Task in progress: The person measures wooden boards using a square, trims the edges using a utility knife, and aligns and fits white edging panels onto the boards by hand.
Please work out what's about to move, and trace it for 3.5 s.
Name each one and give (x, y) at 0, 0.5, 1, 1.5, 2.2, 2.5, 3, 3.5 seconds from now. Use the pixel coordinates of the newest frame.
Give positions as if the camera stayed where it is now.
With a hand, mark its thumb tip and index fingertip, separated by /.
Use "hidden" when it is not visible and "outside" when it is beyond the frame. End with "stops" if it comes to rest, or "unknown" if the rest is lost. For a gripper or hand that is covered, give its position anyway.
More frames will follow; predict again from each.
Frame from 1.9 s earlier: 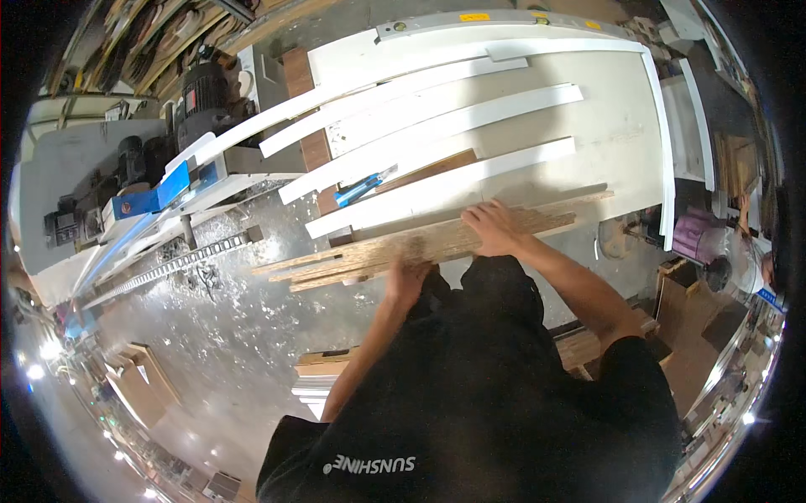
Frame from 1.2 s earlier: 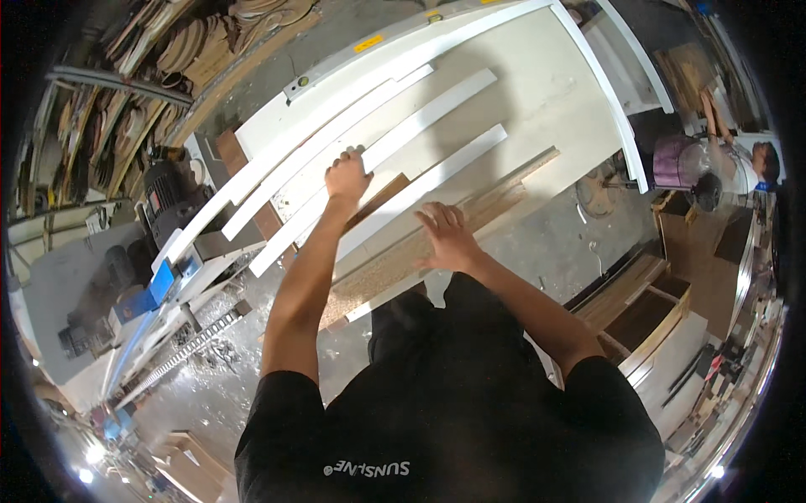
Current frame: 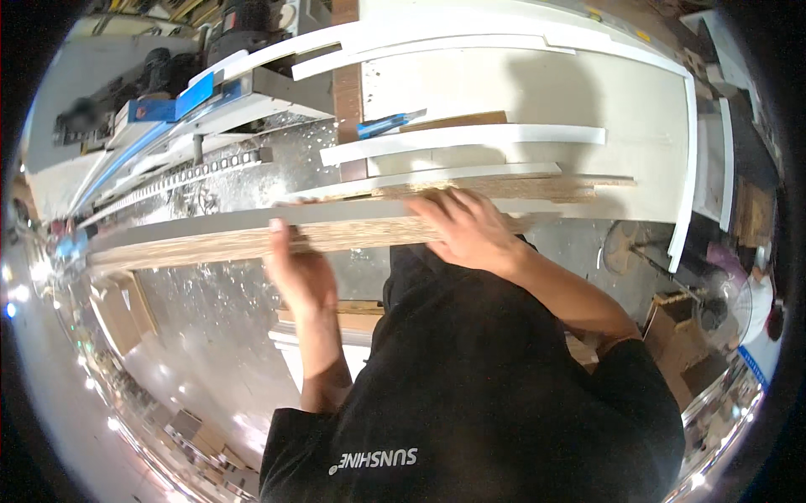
stack of white-faced chipboard strips: (466, 191) (466, 191) (445, 193) (437, 193) (446, 196) stops
white laminated strip: (315, 230) (423, 225) (432, 205) hidden hidden hidden hidden hidden
left hand: (278, 223)/(283, 201) (395, 215)/(402, 218) (392, 192)/(414, 210) (400, 180)/(384, 176) (401, 155)/(394, 128) (397, 145)/(393, 134) (402, 171)/(401, 161) (413, 188)/(409, 180)
right hand: (431, 241)/(412, 198) (489, 222)/(478, 215) (488, 205)/(481, 193) (473, 209)/(465, 164) (471, 211)/(464, 170) (470, 211)/(459, 175) (466, 206)/(459, 176) (462, 211)/(459, 166)

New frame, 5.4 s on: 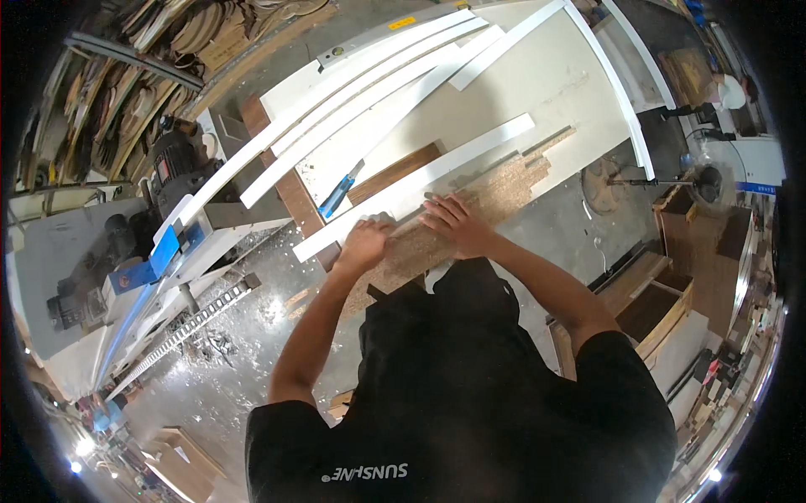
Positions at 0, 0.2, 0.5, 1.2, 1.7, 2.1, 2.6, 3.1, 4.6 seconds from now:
stack of white-faced chipboard strips: (422, 239) (424, 240) (420, 239) (424, 216) (464, 194) (459, 200) (441, 210) (449, 211) (463, 208)
white laminated strip: (409, 99) (409, 99) (409, 99) (409, 99) (409, 99) (409, 99) (411, 106) (426, 103) (426, 103)
white laminated strip: (371, 78) (371, 78) (371, 78) (371, 78) (371, 78) (371, 78) (371, 78) (387, 84) (412, 119)
white laminated strip: (506, 41) (506, 41) (506, 41) (506, 41) (520, 28) (509, 51) (509, 51) (509, 51) (515, 67)
left hand: (398, 245)/(391, 229) (386, 223)/(376, 207) (373, 222)/(368, 196) (389, 181)/(380, 168) (470, 87)/(467, 74) (422, 185)/(409, 163) (421, 110)/(418, 87) (395, 87)/(365, 63) (494, 100)/(482, 78)
right hand: (447, 253)/(422, 217) (448, 252)/(424, 215) (444, 250)/(421, 213) (446, 235)/(419, 198) (423, 234)/(406, 206) (434, 237)/(413, 211) (440, 238)/(417, 208) (434, 238)/(414, 208) (427, 238)/(410, 211)

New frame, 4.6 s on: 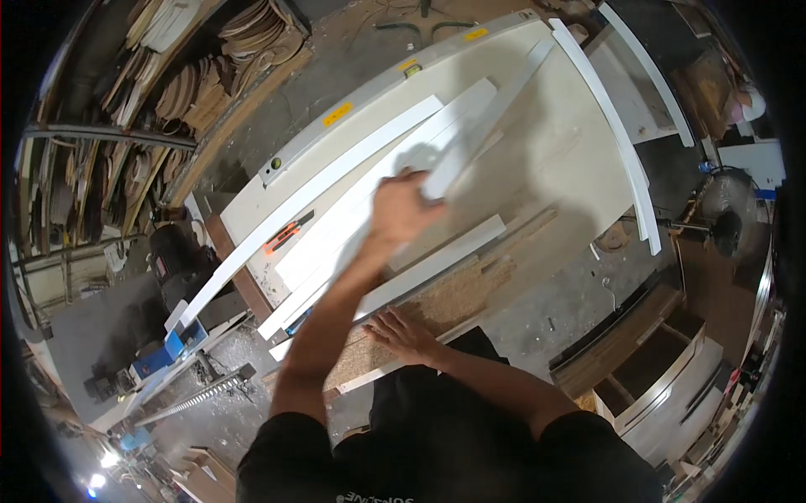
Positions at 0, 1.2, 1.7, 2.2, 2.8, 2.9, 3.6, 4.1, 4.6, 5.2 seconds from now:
stack of white-faced chipboard strips: (422, 314) (374, 341) (389, 335) (396, 340) (371, 352) (375, 351) (388, 342) (433, 308) (426, 317) (434, 297)
short brown wood block: (357, 291) (357, 291) (361, 286) (358, 291) (268, 402) (279, 394) (297, 384) stops
white laminated strip: (403, 283) (376, 292) (383, 290) stops
white laminated strip: (487, 119) (412, 140) (412, 140) (412, 140) hidden hidden hidden hidden hidden hidden
left hand: (438, 211)/(426, 178) (314, 319)/(309, 313) (363, 289)/(354, 280) (361, 299)/(352, 282) (265, 395)/(266, 388) (270, 391)/(271, 382) (298, 380)/(297, 373) (293, 383)/(296, 377) (291, 381)/(291, 373) (291, 379)/(291, 369)
right hand: (386, 347)/(366, 327) (414, 339)/(376, 309) (412, 344)/(373, 317) (405, 347)/(372, 326) (426, 340)/(388, 311) (426, 339)/(387, 311) (431, 335)/(409, 298) (560, 217)/(545, 194) (546, 215)/(535, 204) (558, 198)/(568, 187)

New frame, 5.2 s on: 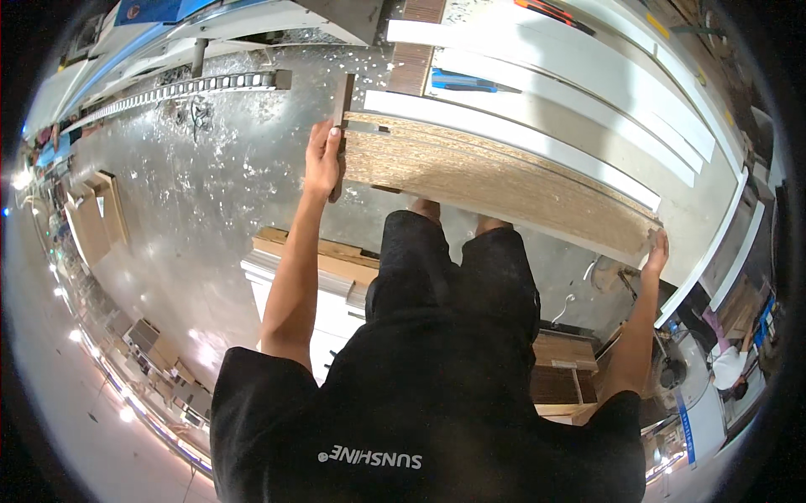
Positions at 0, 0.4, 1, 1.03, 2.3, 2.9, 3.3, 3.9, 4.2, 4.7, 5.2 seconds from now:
stack of white-faced chipboard strips: (497, 179) (496, 172) (486, 171) (485, 171) (484, 168) (488, 172) (484, 175) (476, 173) (485, 181) (511, 186) (497, 183)
short brown wood block: (341, 136) (337, 134) (346, 136) (346, 135) (348, 134) (346, 134) (332, 128) (353, 125) (335, 91) (553, 119) (553, 119)
left hand: (335, 130)/(339, 119) (334, 133)/(334, 116) (342, 133)/(342, 122) (341, 135)/(341, 124) (341, 152)/(342, 129) (342, 153)/(342, 130) (331, 145)/(334, 127) (341, 140)/(357, 128) (344, 123)/(342, 98) (469, 106)/(467, 89) (458, 96)/(463, 89)
right hand: (661, 229)/(663, 230) (639, 211)/(640, 211) (467, 207)/(483, 145) (467, 207)/(483, 145) (458, 198)/(474, 132) (405, 183)/(415, 117) (405, 187)/(416, 122) (413, 196)/(419, 129) (404, 196)/(414, 130) (390, 194)/(401, 138) (398, 195)/(409, 139)

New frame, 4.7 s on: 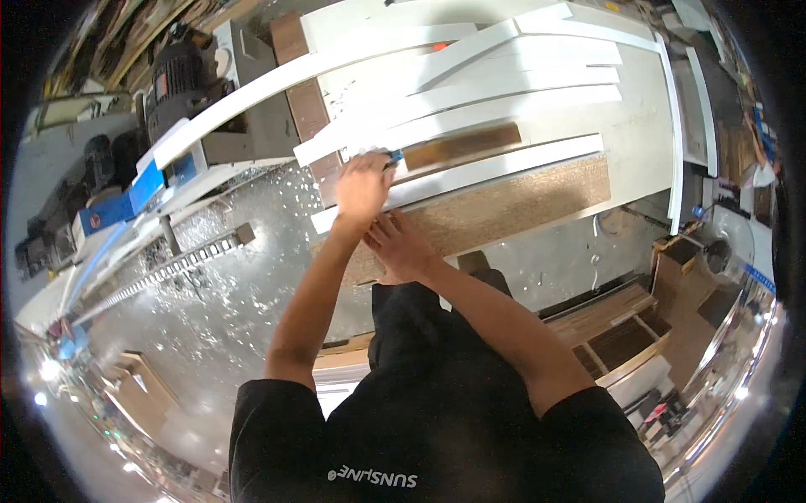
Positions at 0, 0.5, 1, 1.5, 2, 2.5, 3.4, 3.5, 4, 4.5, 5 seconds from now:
stack of white-faced chipboard strips: (472, 216) (457, 223) (435, 230) (411, 227) (408, 233) (412, 233) (414, 232) (415, 234) (444, 227) (482, 206) (483, 202)
blue utility knife: (390, 157) (399, 154) (311, 185) (363, 280) (360, 279) (351, 274) (340, 249) (337, 240) (295, 258) (396, 161) (384, 167)
left hand: (399, 175)/(390, 161) (387, 172)/(388, 163) (315, 225)/(308, 208) (362, 292)/(361, 276) (358, 289)/(361, 271) (348, 280)/(352, 261) (339, 255)/(343, 237) (336, 247)/(338, 228) (304, 257)/(294, 246) (390, 173)/(380, 148) (424, 256)/(409, 192)
right hand: (381, 278)/(364, 231) (386, 276)/(369, 229) (391, 264)/(367, 212) (399, 256)/(371, 207) (398, 259)/(368, 209) (404, 261)/(372, 210) (404, 261)/(373, 210) (404, 260)/(373, 209) (396, 267)/(373, 212) (441, 244)/(431, 190) (508, 217)/(506, 175)

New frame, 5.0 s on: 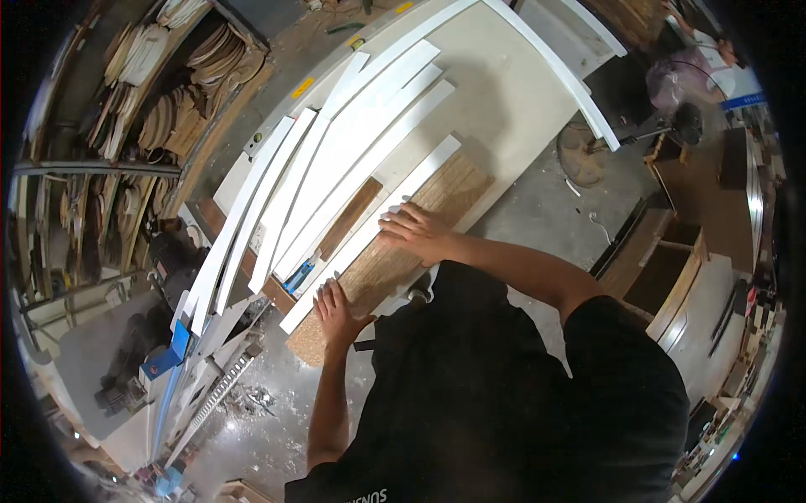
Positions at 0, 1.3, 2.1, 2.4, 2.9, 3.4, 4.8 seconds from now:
stack of white-faced chipboard strips: (388, 258) (382, 272) (387, 272) (381, 282) (387, 296) (408, 292) (515, 168)
long white laminated strip: (258, 207) (276, 226) (281, 216) (281, 216) (281, 216) (281, 216) hidden
left hand: (372, 319)/(331, 281) (260, 280)/(245, 272) (290, 306)/(283, 301) (376, 351)/(370, 352) (326, 366)/(317, 347) (317, 378)/(308, 359) (391, 284)/(388, 280)
right hand: (417, 256)/(382, 231) (428, 274)/(374, 246) (412, 275)/(366, 253) (415, 272)/(367, 250) (441, 284)/(399, 253) (443, 284)/(404, 260) (573, 126)/(571, 107)

